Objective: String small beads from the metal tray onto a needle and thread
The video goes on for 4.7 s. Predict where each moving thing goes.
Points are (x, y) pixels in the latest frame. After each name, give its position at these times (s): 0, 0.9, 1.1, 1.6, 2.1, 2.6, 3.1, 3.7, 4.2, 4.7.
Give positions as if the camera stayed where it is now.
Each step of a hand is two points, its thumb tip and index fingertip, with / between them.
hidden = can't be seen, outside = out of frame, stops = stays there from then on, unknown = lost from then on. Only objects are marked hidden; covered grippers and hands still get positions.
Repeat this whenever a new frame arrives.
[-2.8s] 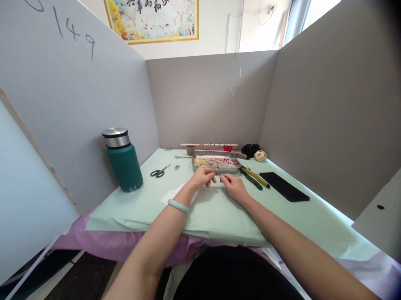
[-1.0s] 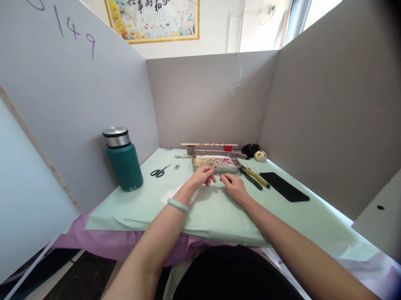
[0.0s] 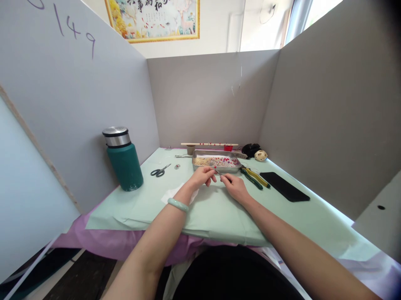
small black-handled pliers: (223, 176) (222, 176) (223, 176) (223, 177) (223, 178) (222, 176) (220, 179) (215, 176) (213, 176) (211, 173)
thin wire pin with small beads: (216, 171) (215, 168) (216, 169) (216, 171) (215, 172) (215, 170) (221, 176) (225, 171) stops
left hand: (216, 172)/(216, 175) (214, 171)/(217, 174) (215, 170)/(218, 174) (216, 173)/(217, 177) (215, 174)/(216, 179) (214, 170)/(217, 174) (222, 180)/(223, 182) (221, 176)/(218, 180) (218, 175)/(216, 176) (217, 168)/(216, 171)

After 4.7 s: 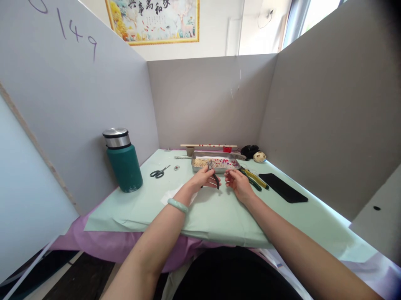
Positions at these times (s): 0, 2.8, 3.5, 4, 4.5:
small black-handled pliers: (211, 174) (210, 172) (207, 169) (205, 166) (213, 177)
right hand: (229, 169)/(225, 170) (227, 173)/(228, 172) (223, 176)/(224, 179) (229, 170)/(226, 171) (230, 170)/(228, 169)

